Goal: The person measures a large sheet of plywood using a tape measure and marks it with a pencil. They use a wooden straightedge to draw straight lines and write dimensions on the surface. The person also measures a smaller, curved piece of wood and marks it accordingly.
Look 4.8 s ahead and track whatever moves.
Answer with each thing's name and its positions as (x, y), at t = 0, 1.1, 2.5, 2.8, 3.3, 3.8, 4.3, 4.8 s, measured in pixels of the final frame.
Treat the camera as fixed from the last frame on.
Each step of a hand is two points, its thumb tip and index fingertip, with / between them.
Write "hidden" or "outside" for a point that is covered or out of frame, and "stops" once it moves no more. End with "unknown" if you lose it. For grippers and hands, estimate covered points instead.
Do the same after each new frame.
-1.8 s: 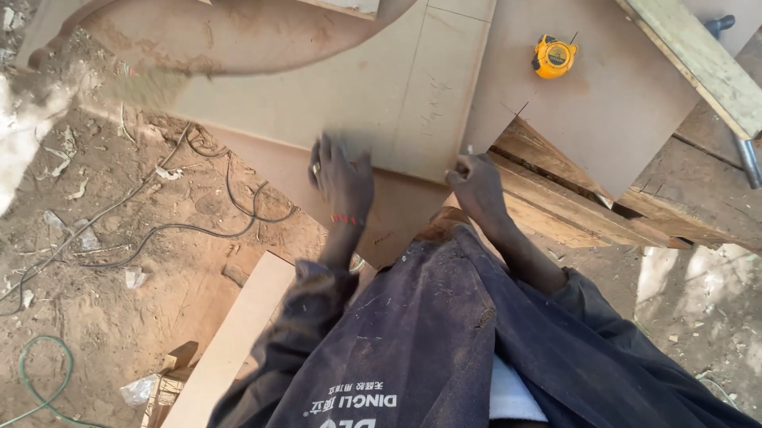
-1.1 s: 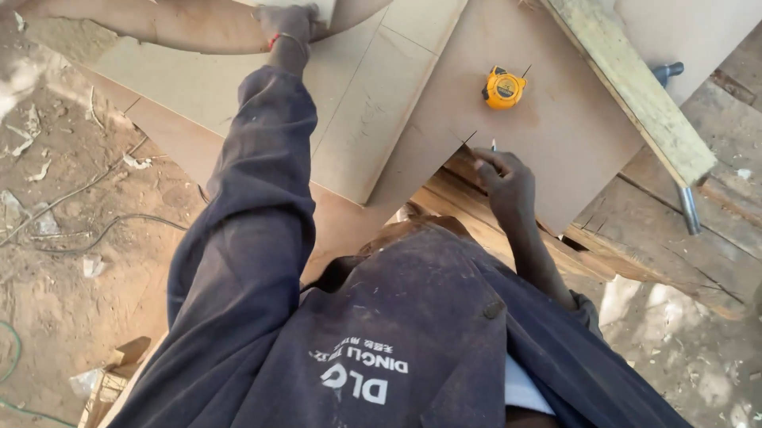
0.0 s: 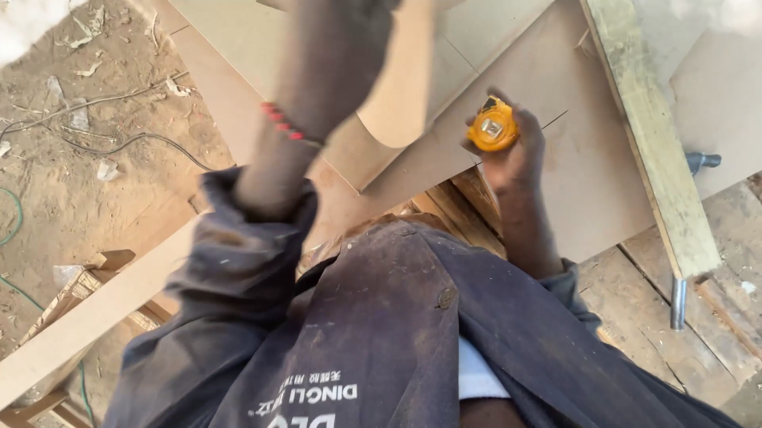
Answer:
yellow tape measure: (493, 128) (368, 165) (289, 197) stops
white pencil: hidden (395, 137) (443, 93) (454, 94) (386, 121) (383, 126) (382, 126) (412, 108)
right hand: (513, 110)/(492, 93) (375, 157)/(381, 146) (428, 101)/(430, 110) (435, 99)/(438, 84) (383, 123)/(376, 121) (380, 130)/(372, 128) (380, 131)/(373, 129) (401, 110)/(397, 105)

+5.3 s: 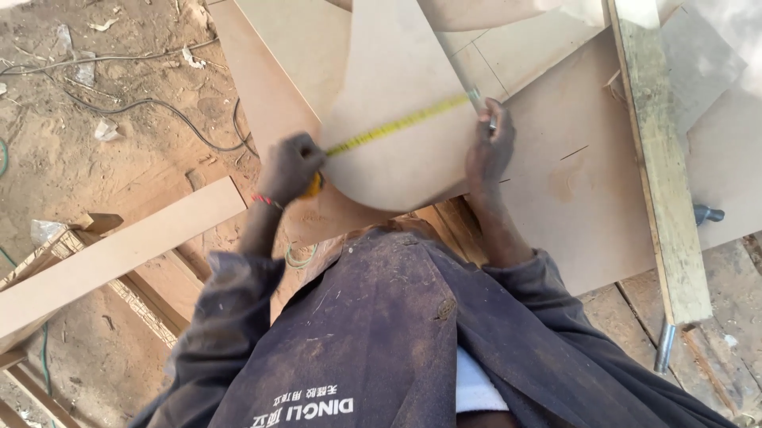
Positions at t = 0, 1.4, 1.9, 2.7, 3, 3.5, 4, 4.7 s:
yellow tape measure: (311, 184) (305, 159) (304, 159) (305, 159) (307, 162) (362, 158) (378, 173) (395, 197)
white pencil: (492, 124) (398, 67) (396, 69) (395, 72) (436, 75) (490, 222) (519, 222) (553, 149)
small curved wood piece: (393, 113) (413, 145) (413, 145) (413, 145) (413, 145) (435, 140) (456, 153) (425, 114)
left hand: (320, 157)/(317, 156) (300, 136)/(308, 135) (299, 136)/(307, 136) (300, 135)/(308, 134) (300, 136)/(308, 137) (368, 127)/(364, 131) (387, 145)/(383, 149) (407, 170)/(401, 180)
right hand: (484, 113)/(488, 99) (392, 73)/(388, 75) (392, 74)/(386, 75) (390, 74)/(385, 76) (429, 75)/(428, 78) (473, 209)/(493, 202) (489, 209)/(509, 197) (540, 148)/(550, 128)

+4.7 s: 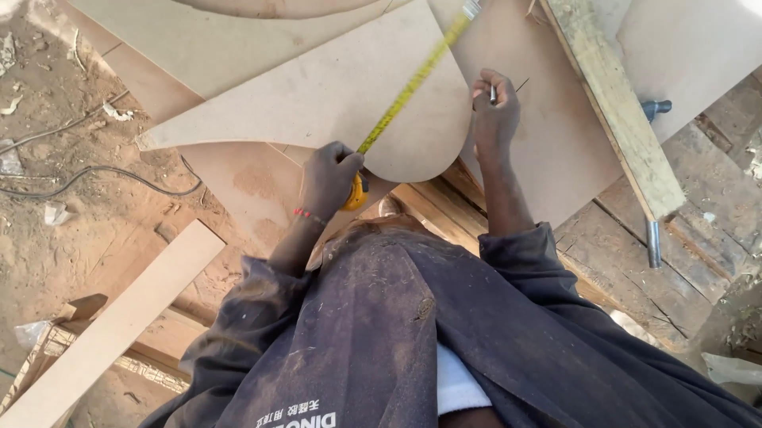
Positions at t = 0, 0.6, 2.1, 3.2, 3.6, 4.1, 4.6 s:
yellow tape measure: (354, 191) (318, 162) (261, 160) stops
white pencil: (492, 94) (476, 107) (467, 53) (466, 54) (466, 54) (383, 77) (309, 128)
left hand: (357, 161)/(353, 173) (321, 132)/(324, 137) (260, 149)/(263, 153) stops
right hand: (480, 97)/(482, 74) (459, 104)/(472, 88) (457, 55)/(447, 47) (456, 57)/(447, 47) (455, 57)/(446, 47) (364, 76)/(360, 61) (305, 129)/(297, 130)

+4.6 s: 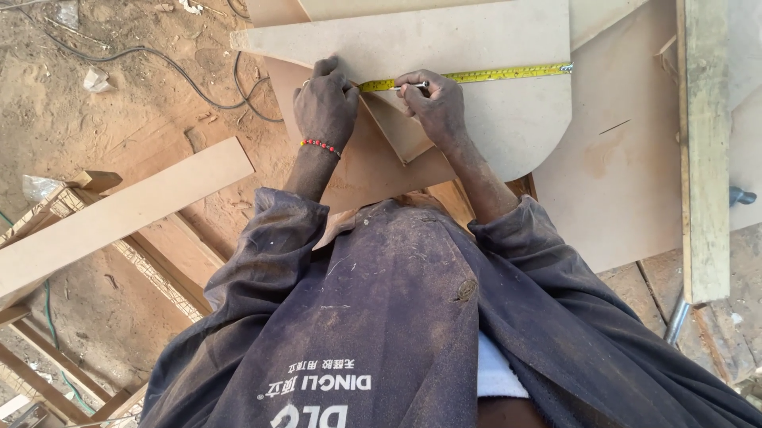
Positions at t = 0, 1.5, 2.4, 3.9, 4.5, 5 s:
yellow tape measure: (346, 103) (342, 58) (342, 62) (343, 65) (562, 160) (593, 173)
white pencil: (410, 87) (464, 30) (414, 9) (416, 25) (600, 141) (756, 120)
left hand: (348, 89)/(347, 100) (342, 44)/(345, 51) (340, 24)/(334, 30) (349, 26)/(342, 32) (522, 110)/(508, 126) (414, 141)/(410, 89)
right hand: (406, 86)/(396, 85) (457, 48)/(452, 22) (415, 4)/(400, 5) (414, 24)/(406, 26) (572, 152)/(583, 138) (665, 138)/(749, 115)

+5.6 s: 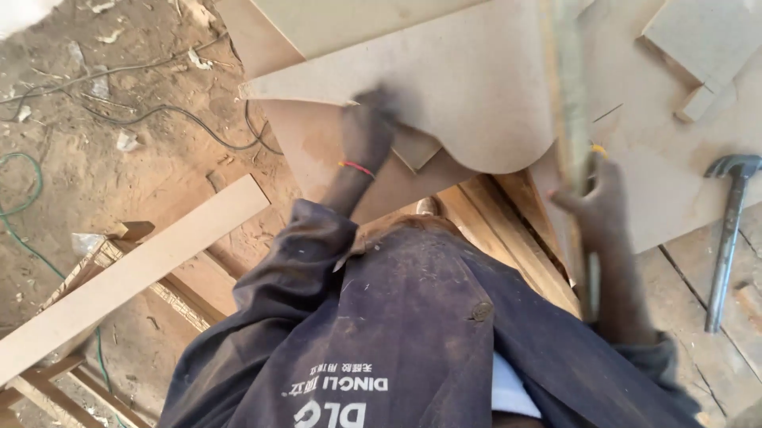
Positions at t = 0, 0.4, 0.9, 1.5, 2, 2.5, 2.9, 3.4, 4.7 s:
white pencil: (593, 156) (475, 213) (458, 214) (454, 220) (451, 225) (452, 228) (453, 226) (454, 223) (459, 220)
small curved wood piece: (458, 77) (469, 91) (476, 107) stops
long wooden straightedge plank: (571, 131) (390, 125) (374, 146) (383, 158) (395, 160) (390, 158) (392, 157) (394, 155) (399, 155)
left hand: (378, 119)/(387, 96) (327, 111)/(306, 94) (363, 110)/(312, 71) (345, 93)/(306, 68) (358, 95)/(319, 60) (343, 83)/(320, 66) stops
right hand: (550, 193)/(579, 167) (422, 259)/(462, 213) (422, 249)/(445, 217) (435, 263)/(416, 234) (445, 233)/(440, 238) (442, 238)/(439, 230) (444, 237)/(440, 233) (447, 235)/(443, 228) (450, 232)/(445, 231)

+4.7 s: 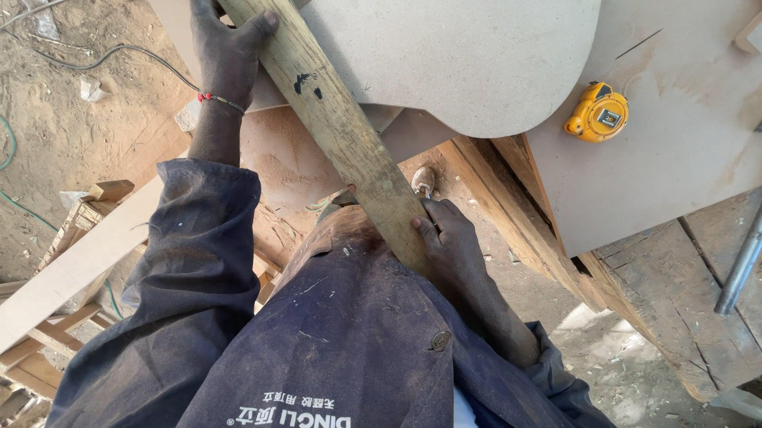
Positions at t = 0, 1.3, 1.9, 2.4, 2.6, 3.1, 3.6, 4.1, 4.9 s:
white pencil: (427, 199) (426, 198) (430, 190) (371, 103) (357, 99) (304, 18) hidden hidden hidden
small curved wood piece: (458, 51) (458, 51) (458, 51) (458, 51) (458, 51) (458, 51) (458, 51) (458, 51) (343, 62)
long wooden straightedge plank: (337, 125) (335, 125) (338, 129) (345, 134) (344, 136) (344, 137) (344, 126) (374, 78) (555, 115)
left hand: (272, 17)/outside (271, 13)/outside (329, 90)/outside (329, 90)/outside (329, 89)/outside (328, 89)/outside (333, 88)/outside (317, 106)/(315, 110) (333, 128)/(335, 128)
right hand: (413, 215)/(413, 209) (414, 215)/(415, 207) (421, 208)/(420, 189) (379, 112)/(378, 113) (367, 107)/(363, 104) (312, 17)/(322, 38) (404, 144)/(394, 148) (441, 206)/(451, 211) (557, 238)/(573, 237)

